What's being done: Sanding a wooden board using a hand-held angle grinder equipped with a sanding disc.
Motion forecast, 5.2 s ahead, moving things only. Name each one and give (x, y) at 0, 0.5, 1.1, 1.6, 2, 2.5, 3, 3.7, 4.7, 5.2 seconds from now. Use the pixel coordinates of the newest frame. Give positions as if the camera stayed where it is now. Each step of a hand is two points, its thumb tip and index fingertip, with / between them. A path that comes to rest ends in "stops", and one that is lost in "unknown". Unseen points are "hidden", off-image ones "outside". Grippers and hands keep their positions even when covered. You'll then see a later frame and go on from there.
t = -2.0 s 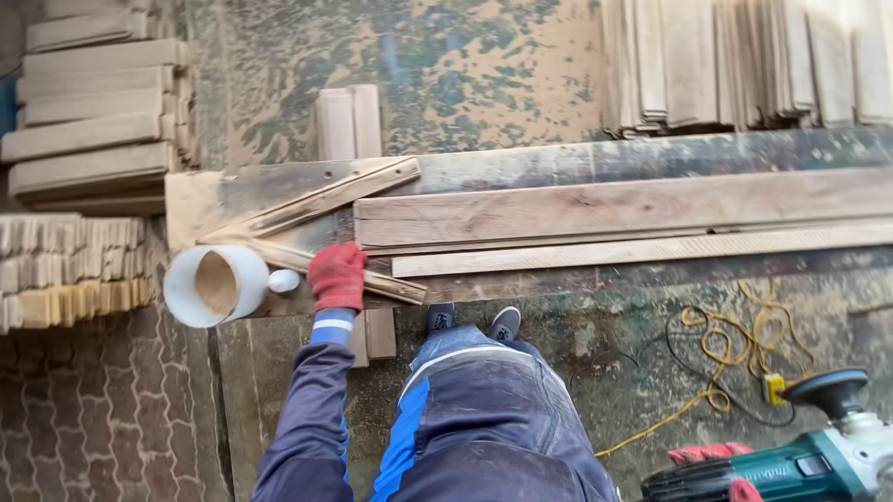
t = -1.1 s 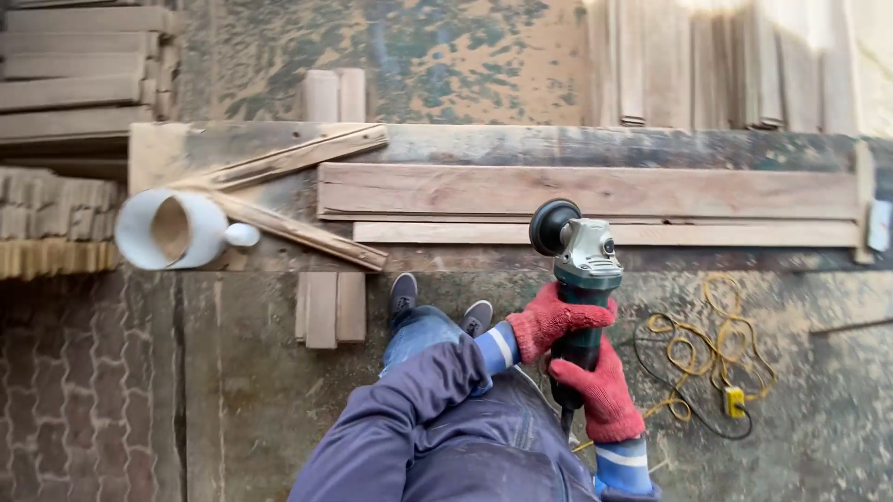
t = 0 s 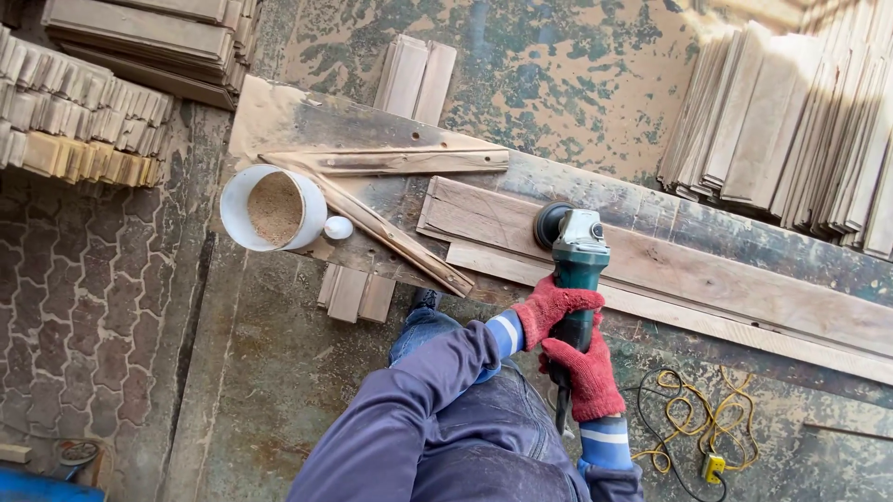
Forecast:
teal angle grinder with sanding disc: (576, 279) (489, 244) (585, 274) (566, 279) (570, 275) (538, 264) (494, 249) (591, 270) (558, 261) (614, 284)
left hand: (595, 302)/(590, 291) (525, 259)/(517, 253) (604, 295)/(596, 285) (592, 303)/(585, 295) (593, 295)/(586, 290) (564, 278)/(560, 277) (524, 256)/(518, 257) (612, 294)/(598, 287) (592, 277)/(578, 275) (634, 303)/(618, 298)
right hand: (551, 345)/(556, 334) (472, 321)/(498, 308) (548, 334)/(570, 330) (539, 348)/(562, 340) (539, 343)/(562, 335) (516, 339)/(541, 328) (480, 327)/(505, 311) (540, 323)/(559, 323) (538, 328)/(560, 316) (565, 341)/(583, 337)

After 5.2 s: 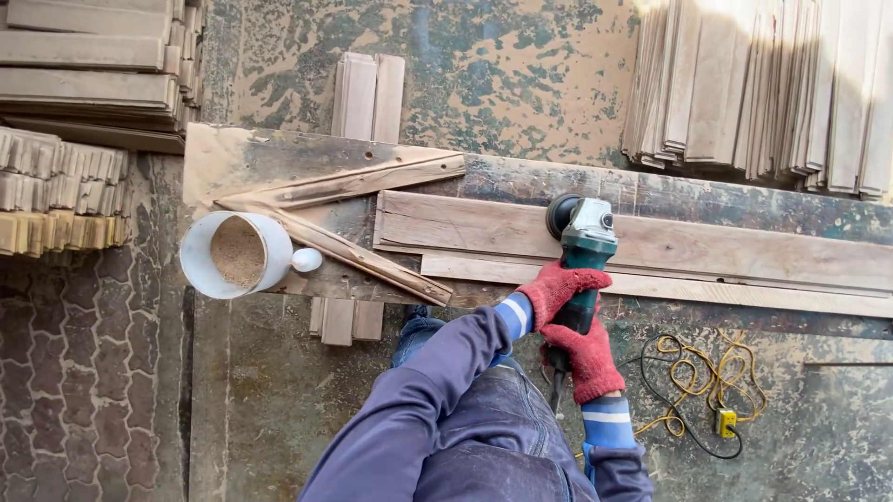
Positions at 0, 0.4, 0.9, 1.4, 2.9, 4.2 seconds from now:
teal angle grinder with sanding disc: (583, 265) (508, 253) (426, 243) (437, 245) (434, 249) (427, 266)
left hand: (603, 281)/(589, 278) (532, 265)/(523, 265) (454, 246)/(452, 250) (468, 248)/(461, 249) (456, 259)/(453, 257) (462, 272)/(456, 268)
right hand: (544, 328)/(562, 321) (493, 332)/(513, 319) (428, 326)/(450, 305) (434, 328)/(460, 303) (430, 337)/(453, 317) (428, 354)/(451, 325)

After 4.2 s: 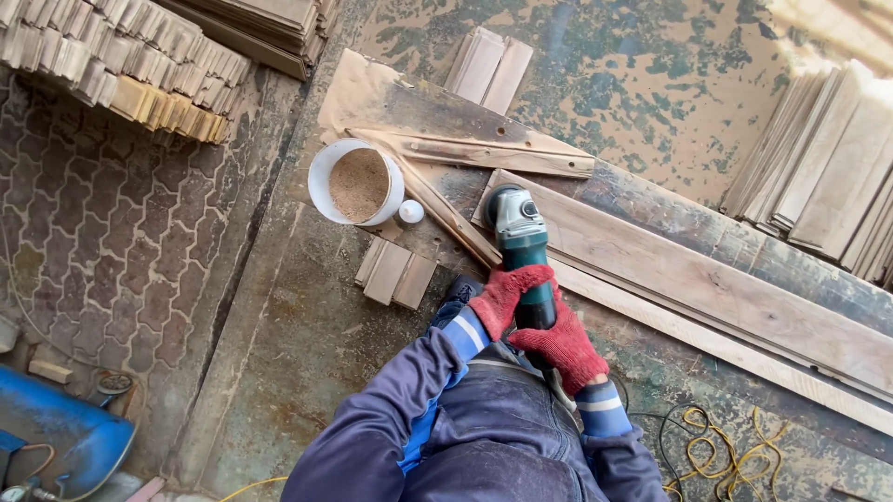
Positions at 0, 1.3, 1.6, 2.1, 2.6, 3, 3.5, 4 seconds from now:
teal angle grinder with sanding disc: (525, 255) (634, 296) (573, 266) (548, 242) (520, 242) (643, 282) (584, 276) (628, 288)
left hand: (559, 272)/(547, 267) (651, 320)/(645, 314) (608, 285)/(591, 278) (573, 259)/(565, 256) (568, 255)/(540, 253) (663, 304)/(646, 296) (616, 301)/(595, 290) (655, 310)/(638, 303)
right hand: (505, 339)/(530, 320) (590, 362)/(597, 352) (540, 339)/(563, 330) (519, 321)/(543, 312) (496, 320)/(522, 299) (586, 343)/(604, 340) (550, 350)/(572, 337) (583, 355)/(601, 350)

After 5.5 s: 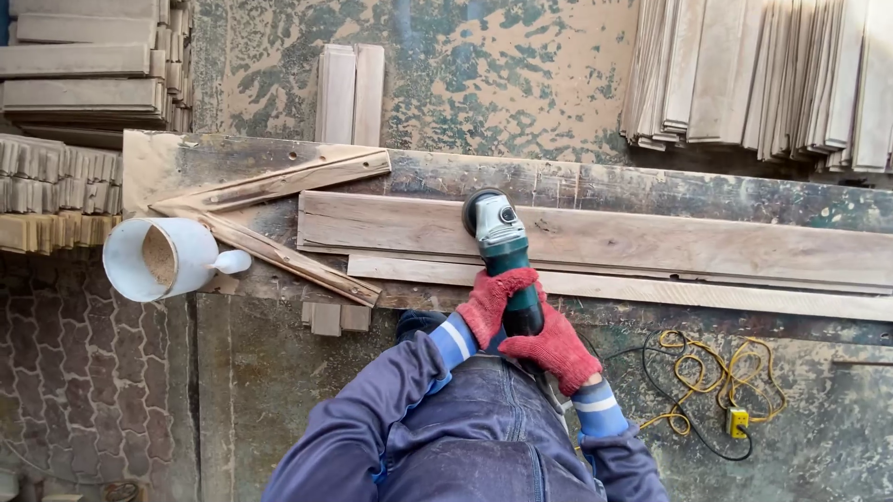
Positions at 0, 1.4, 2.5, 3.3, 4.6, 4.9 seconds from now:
teal angle grinder with sanding disc: (508, 261) (395, 251) (451, 277) (570, 294) (387, 276) (355, 270)
left hand: (561, 276)/(536, 272) (432, 254)/(429, 253) (495, 289)/(482, 281) (587, 314)/(579, 301) (425, 284)/(420, 278) (397, 268)/(397, 268)
right hand: (494, 349)/(518, 322) (394, 341)/(419, 311) (439, 368)/(462, 341) (522, 361)/(540, 350) (366, 360)/(393, 334) (348, 350)/(377, 322)

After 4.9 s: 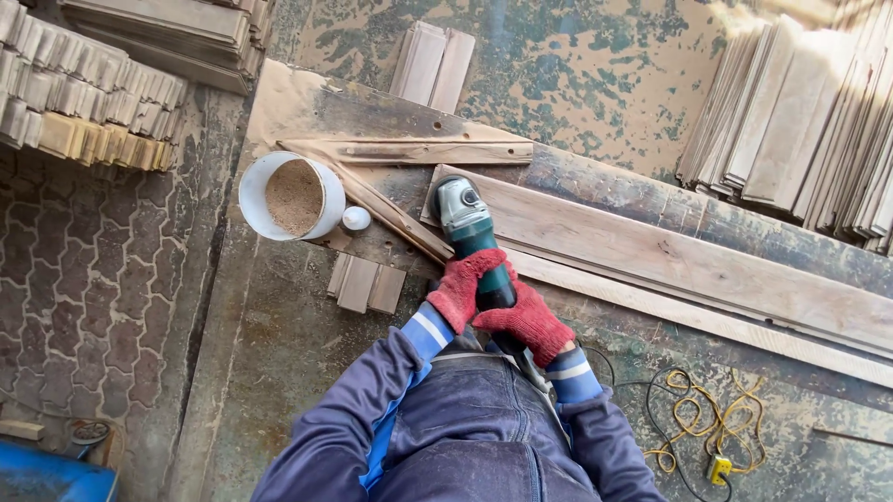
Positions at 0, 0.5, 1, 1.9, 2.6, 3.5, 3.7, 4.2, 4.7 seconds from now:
teal angle grinder with sanding disc: (476, 245) (654, 290) (582, 267) (537, 243) (526, 239) (523, 246) (482, 241) (624, 283) (598, 271)
left hand: (520, 253)/(506, 253) (677, 312)/(664, 310) (604, 289)/(596, 282) (569, 262)/(555, 253) (567, 252)/(549, 249) (539, 258)/(545, 250) (497, 251)/(506, 238) (645, 294)/(645, 291) (616, 285)/(617, 282)
right hand: (467, 323)/(488, 301) (616, 354)/(616, 344) (563, 343)/(564, 330) (509, 321)/(525, 309) (512, 313)/(528, 297) (522, 330)/(524, 316) (495, 324)/(493, 299) (592, 359)/(588, 345) (571, 338)/(576, 321)

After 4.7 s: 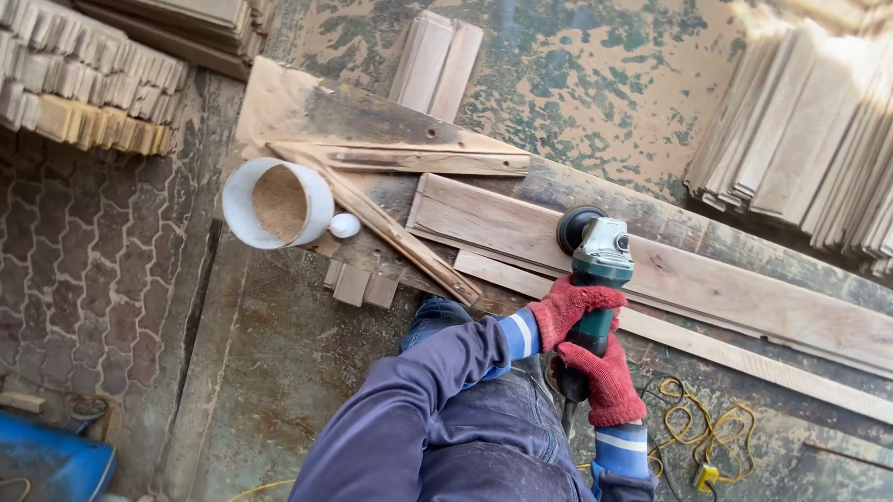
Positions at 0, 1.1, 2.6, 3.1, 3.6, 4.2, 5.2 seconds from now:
teal angle grinder with sanding disc: (596, 283) (547, 256) (529, 266) (605, 308) (524, 283) (499, 250) (544, 275)
left hand: (614, 300)/(614, 295) (573, 266)/(568, 262) (554, 282)/(552, 274) (623, 329)/(621, 320) (545, 296)/(540, 285) (527, 256)/(524, 249) (572, 287)/(562, 278)
right hand: (565, 351)/(572, 332) (516, 334)/(538, 318) (494, 342)/(517, 323) (569, 373)/(572, 355) (496, 358)/(510, 340) (470, 322)/(491, 303) (507, 345)/(524, 331)

